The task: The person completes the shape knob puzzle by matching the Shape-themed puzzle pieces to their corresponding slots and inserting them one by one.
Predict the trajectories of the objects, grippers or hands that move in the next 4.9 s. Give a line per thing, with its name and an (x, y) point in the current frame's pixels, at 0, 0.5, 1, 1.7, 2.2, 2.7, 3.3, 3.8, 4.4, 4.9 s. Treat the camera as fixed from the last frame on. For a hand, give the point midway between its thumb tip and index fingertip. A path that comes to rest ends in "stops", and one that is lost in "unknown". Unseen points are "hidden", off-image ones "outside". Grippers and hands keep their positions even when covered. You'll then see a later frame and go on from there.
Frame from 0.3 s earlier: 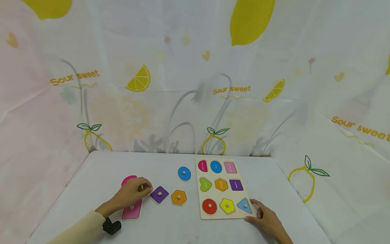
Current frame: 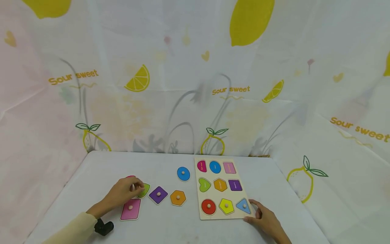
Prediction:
green heart puzzle piece: (143, 189) (142, 190) (142, 189) (142, 190) (145, 187) (146, 187) (151, 187) (157, 186) (164, 186) (172, 186)
left hand: (139, 190) (137, 193) (137, 190) (138, 190) (140, 187) (143, 187) (148, 187) (154, 186) (162, 186) (169, 185)

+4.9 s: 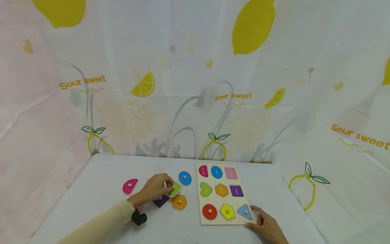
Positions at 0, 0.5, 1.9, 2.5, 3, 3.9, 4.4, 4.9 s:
green heart puzzle piece: (173, 189) (179, 188) (198, 189) (204, 189) stops
left hand: (170, 189) (177, 188) (197, 189) (202, 189) (203, 190) (202, 190) (189, 191) (178, 197)

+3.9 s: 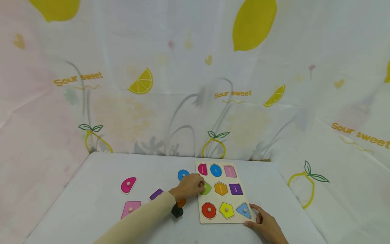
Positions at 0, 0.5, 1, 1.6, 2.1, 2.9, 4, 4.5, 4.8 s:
orange hexagon puzzle piece: (181, 202) (181, 202) (181, 202) (179, 201) (179, 201) (181, 199) (192, 195) (199, 193) (203, 192)
left hand: (201, 189) (188, 190) (178, 196) (176, 201) (175, 202) (178, 199) (189, 195) (196, 194) (199, 193)

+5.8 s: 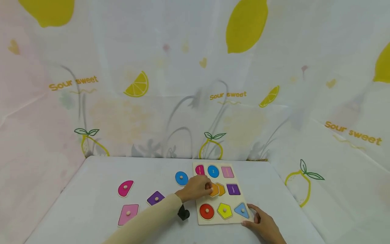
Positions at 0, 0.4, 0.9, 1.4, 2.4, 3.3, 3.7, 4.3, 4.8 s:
left hand: (209, 191) (212, 192) (216, 191) (216, 190) (210, 189) (173, 193) (162, 197) (154, 201) (153, 201)

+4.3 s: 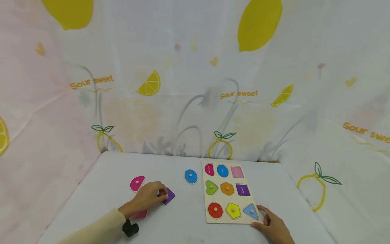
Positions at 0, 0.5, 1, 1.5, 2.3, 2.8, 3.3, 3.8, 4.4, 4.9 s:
purple square puzzle piece: (166, 196) (166, 196) (167, 195) (168, 195) (168, 195) (171, 192) (175, 191) (178, 191) (184, 189) (191, 188)
left hand: (163, 197) (162, 197) (163, 198) (165, 197) (165, 197) (168, 194) (172, 193) (175, 193) (182, 191) (188, 190)

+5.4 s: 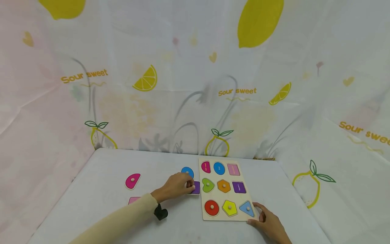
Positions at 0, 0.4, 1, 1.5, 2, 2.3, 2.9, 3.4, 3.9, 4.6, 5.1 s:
purple square puzzle piece: (193, 188) (199, 185) (205, 184) (210, 184) (220, 185) (224, 185) (233, 188) (237, 189) (239, 188) stops
left hand: (190, 189) (196, 186) (202, 185) (206, 185) (216, 186) (220, 187) (228, 188) (231, 189) (233, 188) stops

